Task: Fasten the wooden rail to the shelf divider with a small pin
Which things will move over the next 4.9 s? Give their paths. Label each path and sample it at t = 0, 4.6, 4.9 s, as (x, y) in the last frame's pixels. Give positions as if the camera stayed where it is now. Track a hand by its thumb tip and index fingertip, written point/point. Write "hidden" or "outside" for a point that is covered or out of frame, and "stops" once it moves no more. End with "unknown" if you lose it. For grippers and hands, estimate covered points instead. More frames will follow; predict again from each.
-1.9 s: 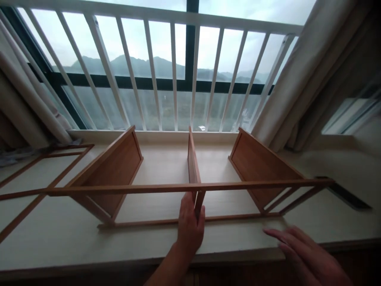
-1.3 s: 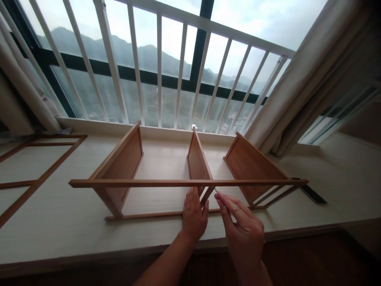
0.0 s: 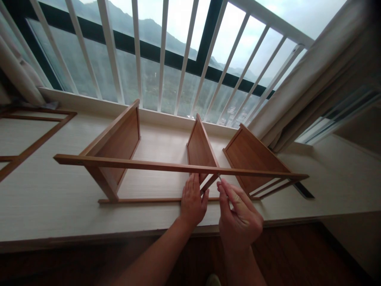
small metal screw pin: (220, 178) (220, 170) (220, 169)
left hand: (206, 191)/(198, 173) (217, 191)/(219, 218) (217, 193)/(216, 209)
right hand: (221, 192)/(220, 182) (222, 171)/(213, 183) (223, 170)/(213, 180)

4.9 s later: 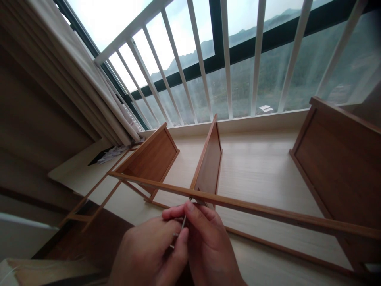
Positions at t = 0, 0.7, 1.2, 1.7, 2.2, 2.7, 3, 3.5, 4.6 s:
metal hex key: (182, 225) (183, 225) (182, 226) (181, 222) (183, 223) (182, 220) (183, 219) (182, 220) (185, 216)
left hand: (184, 234)/(178, 257) (178, 227)/(184, 268) (177, 231)/(178, 266) (175, 229)/(186, 267) (185, 237)/(181, 257) (176, 226)/(182, 265) (178, 227)/(184, 264) (177, 227)/(180, 263) (181, 231)/(179, 246)
right hand: (188, 202)/(172, 213) (186, 203)/(174, 217) (185, 203)/(170, 222) (185, 202)/(171, 219) (188, 202)/(170, 219) (187, 203)/(168, 216) (188, 201)/(170, 216) (188, 202)/(170, 219) (191, 199)/(173, 214)

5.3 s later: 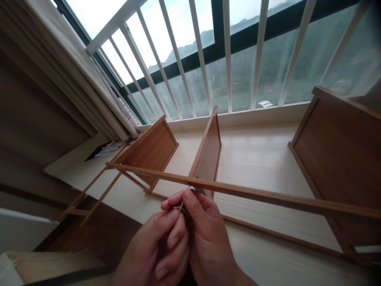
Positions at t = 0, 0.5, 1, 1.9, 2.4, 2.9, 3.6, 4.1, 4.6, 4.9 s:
left hand: (178, 211)/(173, 245) (174, 213)/(169, 243) (180, 209)/(180, 245) (175, 208)/(171, 243) (176, 214)/(168, 248) (177, 212)/(168, 245) (182, 212)/(173, 238) (191, 216)/(185, 230) (186, 215)/(180, 242) (188, 216)/(180, 248)

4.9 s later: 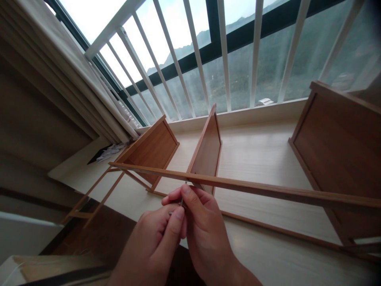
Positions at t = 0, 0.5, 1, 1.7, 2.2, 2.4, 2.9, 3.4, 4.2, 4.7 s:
metal hex key: (181, 203) (181, 201) (182, 201) (181, 201) (181, 201) (180, 200) stops
left hand: (188, 214)/(180, 246) (178, 208)/(175, 235) (181, 205)/(185, 239) (182, 207)/(176, 244) (179, 206)/(172, 237) (178, 205)/(165, 232) (179, 201)/(182, 228) (184, 210)/(175, 231) (177, 203)/(170, 229) (178, 201)/(173, 227)

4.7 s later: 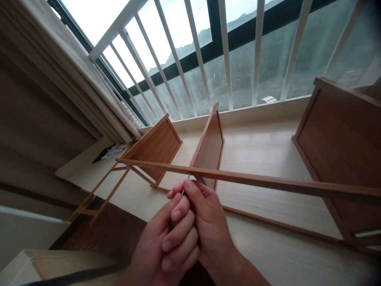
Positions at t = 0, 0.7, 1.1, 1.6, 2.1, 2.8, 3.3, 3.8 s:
left hand: (181, 196)/(177, 219) (182, 202)/(182, 223) (182, 195)/(180, 226) (181, 198)/(172, 220) (181, 194)/(176, 226) (186, 192)/(182, 227) (180, 193)/(181, 219) (181, 195)/(174, 218)

